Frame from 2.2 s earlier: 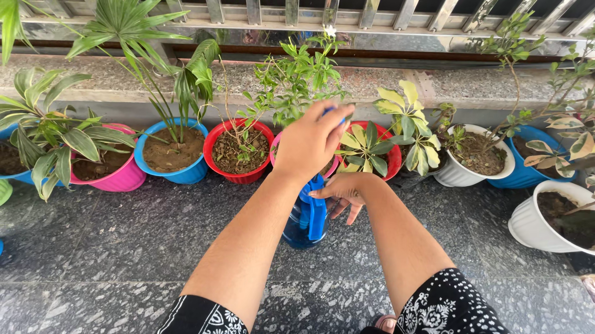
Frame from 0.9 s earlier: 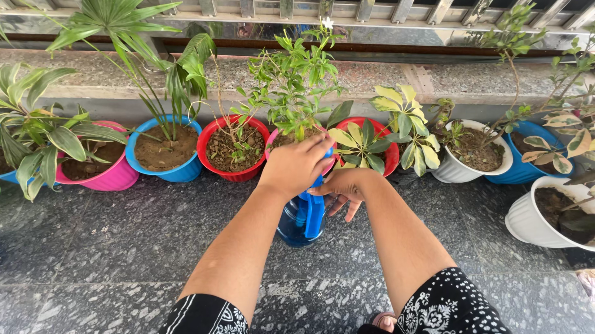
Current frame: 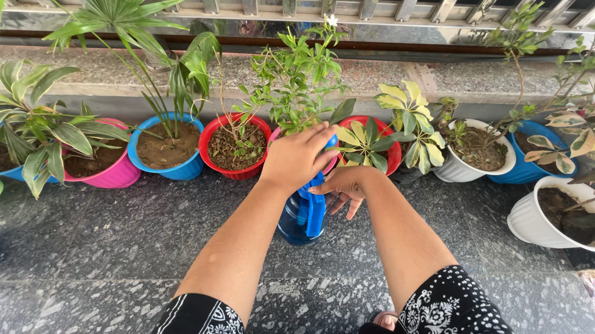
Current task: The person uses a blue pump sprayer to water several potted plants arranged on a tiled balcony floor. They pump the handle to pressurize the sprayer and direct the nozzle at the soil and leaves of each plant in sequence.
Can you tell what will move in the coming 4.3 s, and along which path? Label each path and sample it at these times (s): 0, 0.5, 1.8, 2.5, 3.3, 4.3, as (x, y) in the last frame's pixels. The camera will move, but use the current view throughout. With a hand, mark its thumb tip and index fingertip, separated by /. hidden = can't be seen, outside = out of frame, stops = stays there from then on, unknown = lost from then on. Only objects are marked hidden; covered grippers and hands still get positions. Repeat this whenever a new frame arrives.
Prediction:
blue pump sprayer: (306, 208) (305, 209) (305, 209) (303, 205) (302, 192) (301, 194)
left hand: (334, 153)/(333, 127) (321, 167)/(324, 153) (341, 133)/(341, 114) (320, 178)/(291, 158) (309, 155)/(300, 168) (302, 145)/(293, 159)
right hand: (309, 192)/(313, 195) (307, 193)/(314, 195) (306, 193)/(312, 196) (305, 191)/(310, 199) (296, 142)/(303, 178) (295, 135)/(296, 166)

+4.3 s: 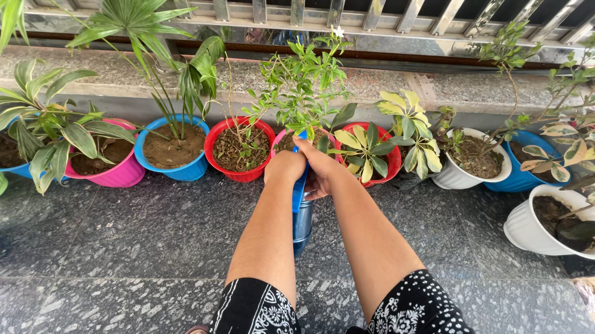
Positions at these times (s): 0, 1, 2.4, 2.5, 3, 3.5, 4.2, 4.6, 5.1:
blue pump sprayer: (300, 198) (312, 198) (311, 197) (311, 197) (306, 196) (305, 197) (305, 198) (313, 196) (306, 199)
left hand: (302, 148)/(292, 162) (315, 151)/(309, 161) (310, 152)/(305, 161) (308, 155)/(306, 161) (308, 148)/(302, 159) (309, 146)/(300, 159) (311, 145)/(301, 159) (321, 146)/(315, 158) (315, 142)/(303, 160)
right hand: (295, 139)/(295, 169) (307, 146)/(308, 164) (305, 143)/(305, 164) (306, 145)/(307, 163) (302, 144)/(301, 165) (301, 142)/(299, 165) (302, 142)/(300, 166) (310, 143)/(313, 161) (303, 141)/(302, 165)

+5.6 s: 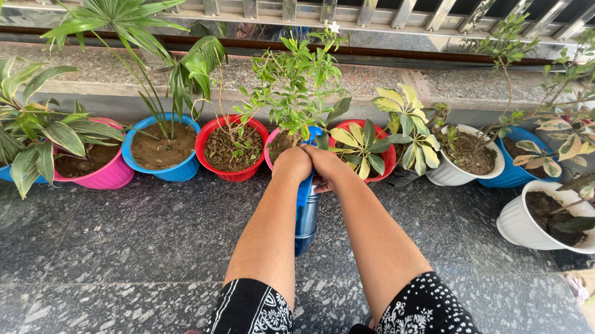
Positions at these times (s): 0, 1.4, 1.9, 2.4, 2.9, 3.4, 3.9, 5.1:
left hand: (306, 150)/(302, 155) (312, 145)/(302, 158) (313, 141)/(307, 155) (310, 144)/(302, 159) (301, 159)/(299, 161) (316, 143)/(307, 158) (313, 146)/(305, 158) (312, 147)/(304, 158)

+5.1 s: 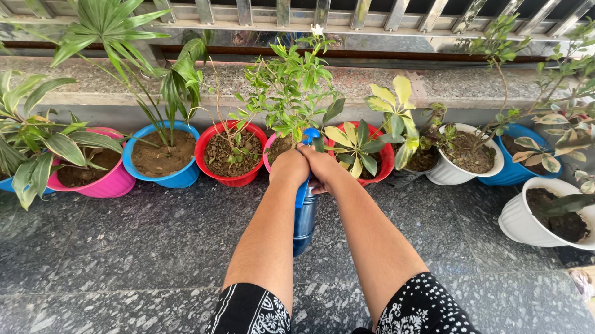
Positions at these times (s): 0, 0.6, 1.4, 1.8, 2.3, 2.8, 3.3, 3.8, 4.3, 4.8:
left hand: (308, 149)/(300, 160) (304, 145)/(296, 159) (313, 139)/(300, 162) (306, 155)/(302, 161) (308, 145)/(298, 160) (311, 139)/(299, 161) (304, 154)/(300, 161) (307, 143)/(298, 160) (307, 143)/(296, 162) (298, 156)/(294, 160)

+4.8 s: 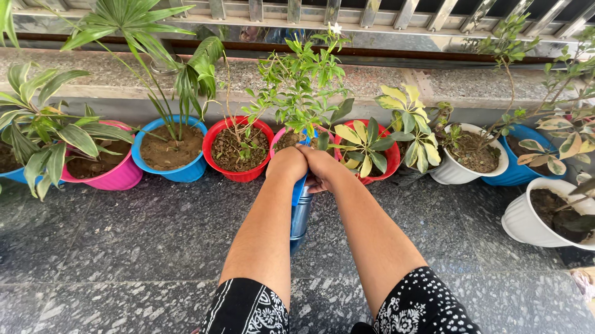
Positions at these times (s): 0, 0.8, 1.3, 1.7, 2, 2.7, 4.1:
blue pump sprayer: (300, 195) (294, 192) (272, 186) (261, 197) (247, 194) stops
left hand: (304, 153)/(300, 158) (295, 151)/(293, 155) (275, 135)/(270, 155) (257, 151)/(254, 169) (243, 150)/(239, 165) (244, 153)/(238, 172) (246, 151)/(241, 171)
right hand: (296, 144)/(294, 162) (290, 141)/(290, 160) (271, 128)/(276, 154) (248, 145)/(255, 174) (237, 143)/(244, 168) (238, 145)/(237, 163) (246, 137)/(245, 167)

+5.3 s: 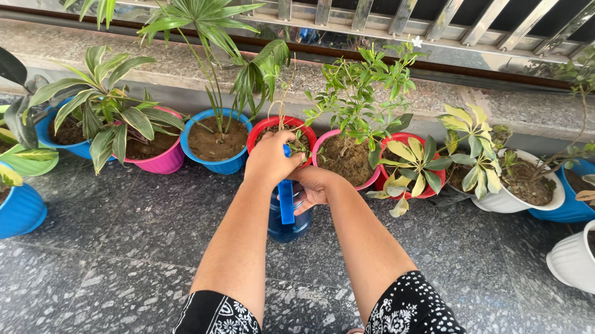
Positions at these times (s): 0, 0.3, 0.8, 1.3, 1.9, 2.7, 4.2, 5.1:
left hand: (300, 155)/(291, 137) (304, 145)/(306, 131) (306, 145)/(312, 131) (306, 143)/(313, 131) (291, 175)/(302, 154) (295, 161)/(305, 138) (320, 125)/(323, 105) (317, 129)/(321, 113)
right hand: (279, 174)/(277, 184) (282, 180)/(285, 188) (284, 187)/(290, 189) (283, 187)/(291, 192) (286, 186)/(290, 192) (286, 182)/(293, 189) (289, 189)/(298, 193) (289, 189)/(299, 193)

